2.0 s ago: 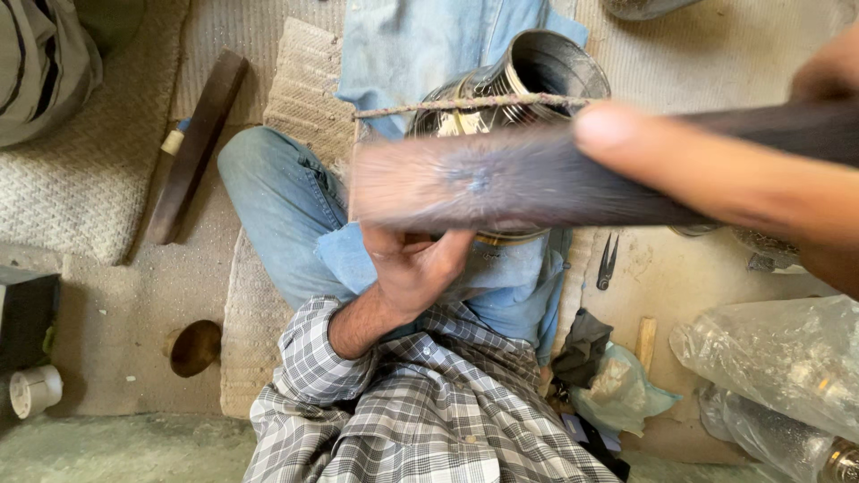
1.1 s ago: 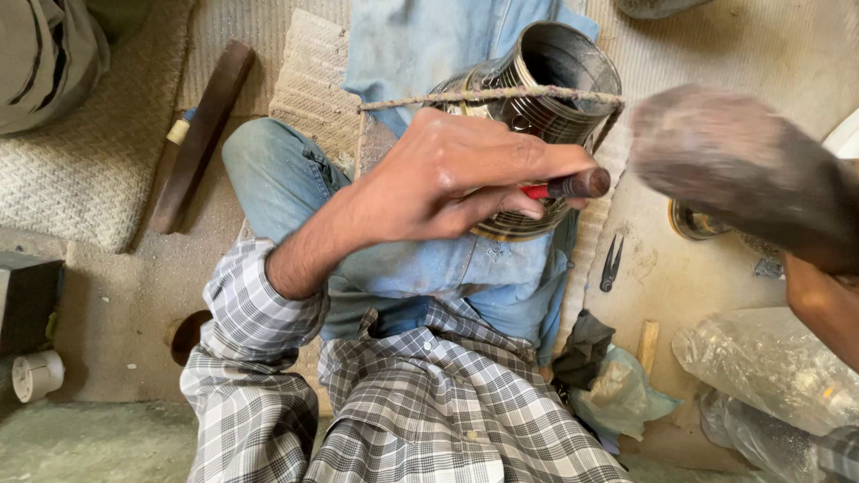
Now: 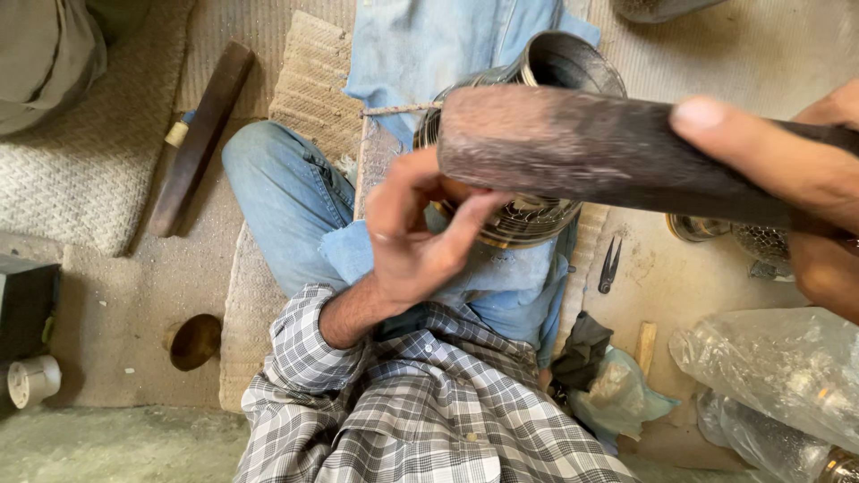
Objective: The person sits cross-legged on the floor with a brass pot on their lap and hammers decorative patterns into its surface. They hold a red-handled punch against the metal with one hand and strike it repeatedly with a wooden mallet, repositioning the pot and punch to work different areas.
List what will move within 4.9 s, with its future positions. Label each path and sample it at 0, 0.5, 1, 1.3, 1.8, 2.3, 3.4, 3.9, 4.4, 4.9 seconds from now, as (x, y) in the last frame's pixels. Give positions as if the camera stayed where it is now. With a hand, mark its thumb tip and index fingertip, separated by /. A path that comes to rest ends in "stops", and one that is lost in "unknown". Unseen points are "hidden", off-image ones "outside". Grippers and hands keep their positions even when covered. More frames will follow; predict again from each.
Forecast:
engraved brass pot: (510, 145) (510, 145) (510, 145) (529, 145) (521, 143) (521, 146) (553, 157) (539, 159) stops
red-handled metal punch: (567, 179) (566, 157) (398, 155) (436, 147) (422, 151) (429, 144) (560, 138) (649, 186) (681, 212) (676, 219)
dark wooden mallet bar: (651, 157) (735, 267) (580, 318) (631, 347) (631, 347) (631, 347) (631, 347) (591, 317) (713, 290) (761, 313)
left hand: (498, 187)/(468, 149) (555, 178)/(590, 117) (414, 175)/(406, 117) (443, 173)/(448, 116) (437, 178)/(432, 116) (441, 173)/(440, 111) (548, 148)/(598, 108) (641, 214)/(701, 161) (645, 233)/(735, 187) (631, 237)/(733, 200)
right hand: (744, 180)/(811, 132) (657, 287)/(742, 259) (595, 325)/(587, 279) (592, 254)/(717, 143) (596, 217)/(638, 101) (589, 244)/(632, 109) (610, 176)/(673, 115) (610, 316)/(600, 281) (660, 306)/(692, 280) (677, 356)/(736, 299)

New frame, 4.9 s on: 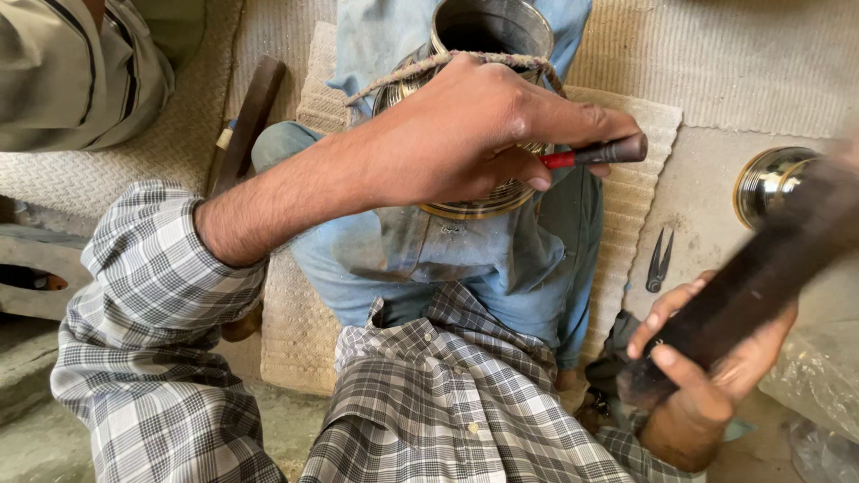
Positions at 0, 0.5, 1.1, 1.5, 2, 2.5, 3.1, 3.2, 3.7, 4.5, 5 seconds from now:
red-handled metal punch: (580, 157) (586, 171) (589, 171) (581, 157) (553, 188) (530, 221) (518, 250) (536, 209) (545, 168) (551, 178) (573, 216)
dark wooden mallet bar: (752, 284) (757, 315) (719, 209) (717, 189) (762, 237) (676, 249) (631, 282) (661, 285) (705, 219) (675, 205) (734, 243)
left hand: (544, 183)/(631, 125) (549, 191)/(646, 143) (552, 182)/(648, 139) (538, 174)/(626, 118) (527, 198)/(592, 157) (504, 220)/(577, 200) (475, 218)/(555, 229) (491, 197)/(556, 190) (528, 183)/(558, 121) (540, 199)/(578, 144) (546, 220)/(628, 199)
right hand: (653, 336)/(729, 270) (688, 311)/(829, 305) (680, 256)/(780, 226) (687, 249)/(785, 207) (688, 255)/(759, 220) (686, 276)/(751, 263) (652, 280)/(693, 275) (633, 281)/(697, 276) (603, 255)/(676, 235) (695, 266)/(746, 235) (629, 269)/(731, 254)

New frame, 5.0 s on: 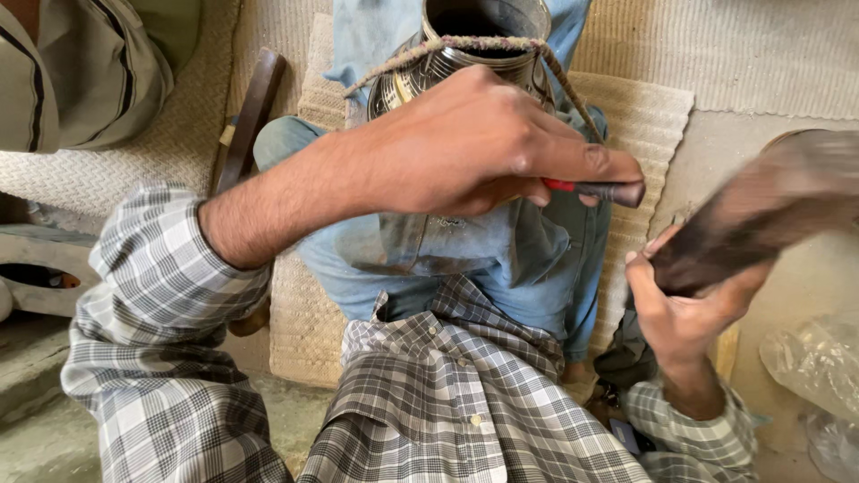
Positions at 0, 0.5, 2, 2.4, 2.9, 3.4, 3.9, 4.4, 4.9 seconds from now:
red-handled metal punch: (577, 188) (563, 225) (522, 127) (487, 127) (464, 113) (582, 191) (573, 188) (516, 143) (562, 171)
dark wooden mallet bar: (758, 217) (696, 307) (753, 119) (704, 93) (722, 120) (721, 261) (747, 238) (799, 233) (761, 200)
left hand: (548, 195)/(638, 165) (529, 232)/(618, 226) (483, 145)/(530, 87) (475, 144)/(484, 88) (494, 135)/(477, 67) (545, 210)/(640, 187) (534, 194)/(630, 170) (507, 157)/(516, 114) (538, 177)/(606, 143)
right hand: (642, 251)/(755, 229) (625, 258)/(674, 264) (736, 195)/(790, 104) (767, 191)/(762, 101) (759, 209)/(805, 144) (612, 269)/(721, 261) (640, 255)/(739, 234) (721, 233)/(790, 184) (691, 242)/(786, 197)

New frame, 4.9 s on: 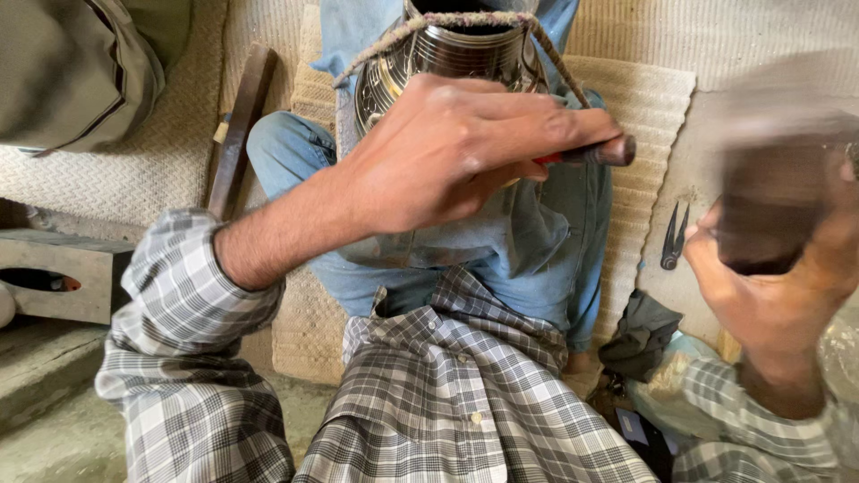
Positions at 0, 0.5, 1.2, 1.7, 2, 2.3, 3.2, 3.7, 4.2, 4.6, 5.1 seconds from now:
red-handled metal punch: (566, 156) (572, 199) (477, 127) (470, 131) (470, 135) (473, 136) (480, 140) (499, 157) (551, 203) (548, 238) (554, 209)
dark wooden mallet bar: (778, 181) (671, 231) (847, 149) (670, 100) (672, 93) (658, 144) outside (673, 140) (787, 280) (748, 276) (768, 293)
left hand: (541, 164)/(613, 123) (541, 191)/(632, 176) (474, 131)/(479, 82) (470, 130)/(464, 83) (467, 135)/(460, 87) (457, 155)/(438, 121) (485, 145)/(487, 93) (503, 162)/(532, 119) (498, 195)/(581, 180) (496, 225)/(586, 225) (518, 216)/(580, 196)
right hand: (703, 228)/(807, 177) (631, 250)/(728, 227) (771, 188)/(781, 177) (782, 168)/(744, 81) (791, 169)/(731, 77) (798, 185)/(706, 111) (778, 175)/(778, 144) (740, 226)/(805, 138) (697, 259)/(773, 251) (648, 261)/(707, 246) (698, 263)/(772, 243)

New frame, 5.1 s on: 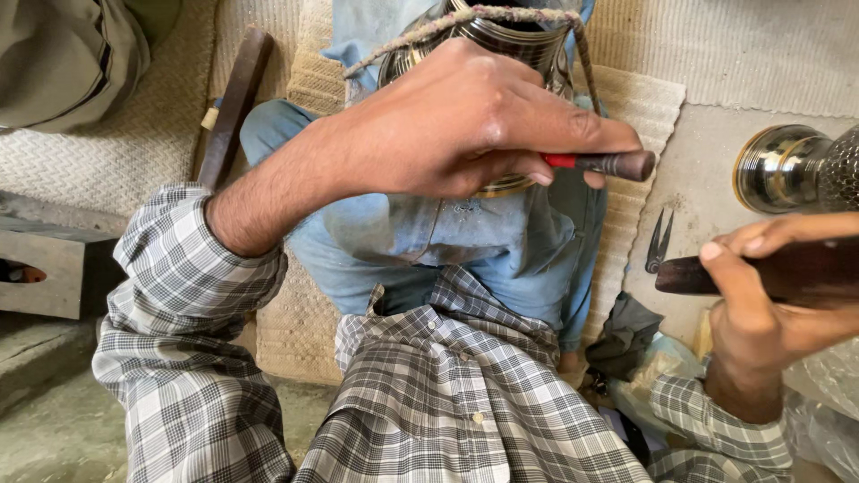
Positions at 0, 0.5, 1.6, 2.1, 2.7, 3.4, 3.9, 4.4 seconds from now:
red-handled metal punch: (584, 162) (586, 152) (561, 150) (580, 168) (583, 205) hidden hidden hidden
dark wooden mallet bar: (778, 275) (833, 204) (799, 163) (832, 287) (804, 261) (757, 334) (704, 299) (711, 291)
left hand: (538, 174)/(619, 143) (547, 162)/(608, 111) (553, 165)/(586, 113) (546, 186)/(601, 137) (537, 203)/(629, 175) (314, 404)/(299, 446) unknown
right hand: (704, 245)/(787, 222) (757, 232)/(787, 231) (771, 222)/outside (781, 258)/(820, 245) (720, 252)/(803, 234) (634, 277)/(772, 287) (602, 267)/(719, 261) (603, 270)/(729, 260)

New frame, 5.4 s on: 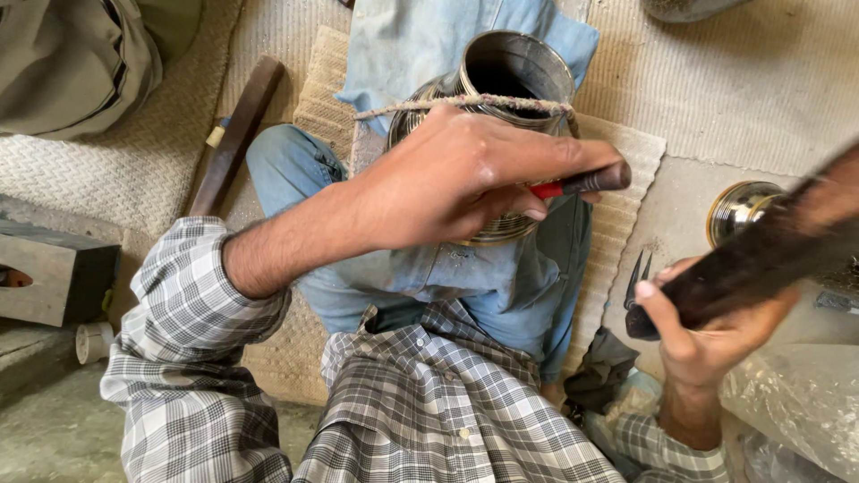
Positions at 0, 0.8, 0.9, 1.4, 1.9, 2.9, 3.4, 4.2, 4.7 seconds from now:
red-handled metal punch: (568, 185) (580, 200) (578, 191) (523, 172) (472, 184) (449, 178) (510, 168) (579, 226) (569, 190)
dark wooden mallet bar: (758, 255) (793, 217) (712, 190) (842, 166) (726, 99) (619, 85) (708, 97) (798, 317) (809, 189)
left hand: (542, 208)/(618, 147) (544, 207)/(622, 167) (546, 203)/(618, 156) (497, 187)/(523, 135) (482, 191)/(470, 159) (476, 192)/(423, 164) (507, 185)/(508, 125) (546, 236)/(636, 203) (533, 206)/(586, 158)
right hand: (655, 285)/(771, 250) (710, 258)/(801, 217) (717, 253)/(793, 211) (739, 216)/(774, 159) (707, 187)/(738, 172) (699, 190)/(751, 141) (733, 200)/(769, 116) (739, 286)/(793, 272) (723, 255)/(773, 224)

